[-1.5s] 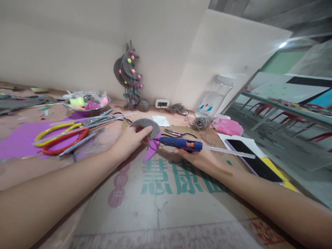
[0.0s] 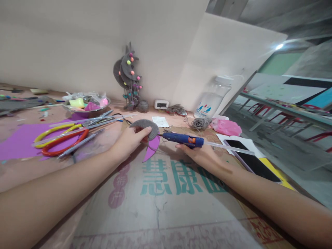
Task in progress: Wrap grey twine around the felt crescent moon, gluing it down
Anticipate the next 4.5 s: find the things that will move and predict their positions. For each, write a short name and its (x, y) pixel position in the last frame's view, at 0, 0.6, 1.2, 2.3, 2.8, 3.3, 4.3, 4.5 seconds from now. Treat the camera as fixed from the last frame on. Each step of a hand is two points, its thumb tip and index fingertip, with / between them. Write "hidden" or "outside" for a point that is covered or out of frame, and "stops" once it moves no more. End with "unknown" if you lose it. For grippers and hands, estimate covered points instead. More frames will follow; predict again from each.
purple felt crescent moon partly wrapped in grey twine: (154, 135) (154, 135) (153, 134) (154, 134) (155, 136) (157, 137) (160, 142) (162, 145)
blue hot glue gun: (184, 140) (184, 138) (192, 123) (171, 112) stops
grey twine strand: hidden (162, 150) (162, 150) (162, 150) (163, 148) (164, 147) (171, 137) (171, 134)
left hand: (153, 128)/(151, 133) (154, 128)/(151, 133) (153, 127)/(148, 134) (151, 125)/(150, 123) unknown
right hand: (175, 143)/(176, 141) (177, 143)/(179, 140) (188, 126)/(184, 137) (171, 137)/(172, 137) (164, 147)/(162, 151) (165, 145)/(164, 148) (172, 137)/(166, 137) (172, 134)/(167, 137)

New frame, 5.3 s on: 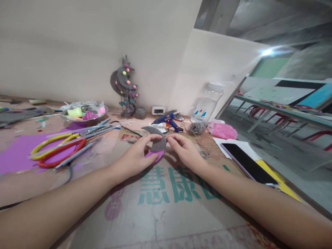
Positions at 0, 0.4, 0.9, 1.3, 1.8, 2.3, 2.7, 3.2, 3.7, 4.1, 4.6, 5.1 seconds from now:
purple felt crescent moon partly wrapped in grey twine: (159, 144) (158, 141) (158, 142) (158, 142) (158, 142) (168, 136) (164, 141) (159, 142) stops
grey twine strand: (167, 139) (165, 139) (164, 147) (164, 147) (168, 138) (174, 137) (170, 141) (172, 132) (165, 142) (164, 149) stops
left hand: (161, 153)/(163, 139) (160, 150)/(161, 136) (158, 151)/(160, 136) (158, 152)/(161, 136) (159, 151)/(160, 135) (153, 152)/(158, 131) (161, 153)/(159, 144) (155, 151)/(160, 138) (156, 150)/(160, 137) (159, 152)/(160, 138) stops
right hand: (168, 139)/(164, 141) (164, 148)/(163, 137) (161, 149)/(161, 143) (162, 147)/(162, 151) (170, 139)/(165, 137) (173, 135)/(170, 139) (169, 140)/(167, 144) (176, 135)/(176, 131) (162, 150)/(160, 136) (160, 151)/(159, 149) (160, 151)/(159, 148) (161, 150)/(161, 151)

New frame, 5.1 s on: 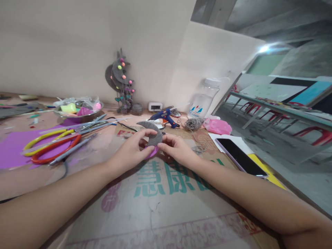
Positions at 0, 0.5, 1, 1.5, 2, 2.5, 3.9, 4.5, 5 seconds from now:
grey twine strand: (160, 144) (162, 140) (163, 138) (152, 134) (152, 140) (144, 134) (162, 139) stops
left hand: (154, 147)/(157, 134) (152, 144)/(155, 132) (154, 147)/(156, 134) (149, 134)/(151, 139) (154, 141)/(153, 147) (140, 127)/(140, 139) (151, 136)/(147, 144) (152, 137)/(147, 146) (149, 133)/(144, 142)
right hand: (157, 145)/(157, 146) (161, 140)/(162, 142) (162, 138)/(161, 140) (166, 133)/(164, 137) (163, 136)/(163, 139) (164, 136)/(163, 140) (160, 142)/(159, 141) (160, 139)/(161, 144) (163, 142)/(163, 146)

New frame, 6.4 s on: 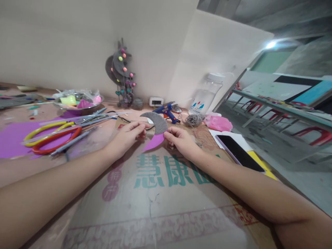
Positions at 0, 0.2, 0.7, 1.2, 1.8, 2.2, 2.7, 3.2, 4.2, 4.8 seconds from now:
purple felt crescent moon partly wrapped in grey twine: (160, 128) (160, 128) (156, 133) (156, 136) (156, 134) (156, 135) (155, 132) (154, 132) (152, 132) (151, 130)
blue hot glue gun: (165, 109) (165, 109) (165, 109) (165, 109) (165, 109) (165, 109) (165, 109) (165, 109) (166, 109) (182, 113)
grey twine strand: (149, 128) (151, 128) (162, 136) (163, 135) (162, 135) (163, 135) (163, 132) (165, 131) (164, 137) (164, 137)
left hand: (149, 125)/(150, 128) (151, 132)/(150, 130) (153, 131)/(151, 139) (154, 133)/(149, 142) (154, 132)/(149, 141) (154, 133)/(150, 141) (152, 129)/(147, 138) (151, 128)/(145, 137) (150, 129)/(145, 136) (148, 127)/(143, 135)
right hand: (163, 133)/(165, 136) (162, 134)/(164, 137) (160, 137)/(161, 141) (161, 134)/(162, 141) (161, 136)/(162, 138) (162, 135)/(160, 135) (163, 133)/(166, 137) (168, 126)/(166, 131) (164, 115)/(166, 112) (176, 122)/(175, 126)

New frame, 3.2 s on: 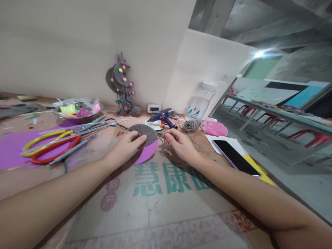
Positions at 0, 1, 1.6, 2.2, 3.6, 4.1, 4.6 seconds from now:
purple felt crescent moon partly wrapped in grey twine: (151, 139) (150, 140) (149, 137) (149, 135) (146, 134) stops
blue hot glue gun: (162, 116) (163, 116) (178, 121) (180, 136) (177, 138) stops
left hand: (149, 135)/(143, 145) (148, 136)/(143, 143) (147, 134)/(141, 143) (145, 133)/(141, 141) stops
right hand: (166, 133)/(163, 137) (162, 122)/(164, 119) (173, 129)/(173, 133) (174, 140)/(174, 144) (171, 142)/(175, 143) stops

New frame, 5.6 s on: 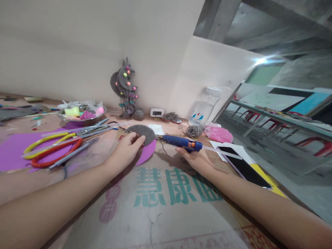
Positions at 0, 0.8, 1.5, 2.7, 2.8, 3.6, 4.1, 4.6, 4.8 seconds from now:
purple felt crescent moon partly wrapped in grey twine: (149, 138) (149, 138) (150, 138) (150, 138) (151, 139) (152, 142) (153, 144) stops
blue hot glue gun: (183, 142) (182, 142) (180, 143) (163, 121) stops
left hand: (146, 136)/(142, 144) (146, 136)/(142, 145) (146, 136)/(142, 144) (146, 137)/(142, 145) (147, 137)/(142, 145) (148, 139)/(144, 147) (149, 141)/(147, 148) stops
right hand: (175, 146)/(176, 147) (175, 146)/(177, 147) (174, 147)/(177, 149) (161, 125)/(165, 127) (162, 126)/(165, 127) (158, 148)/(160, 133) (161, 144)/(163, 147) stops

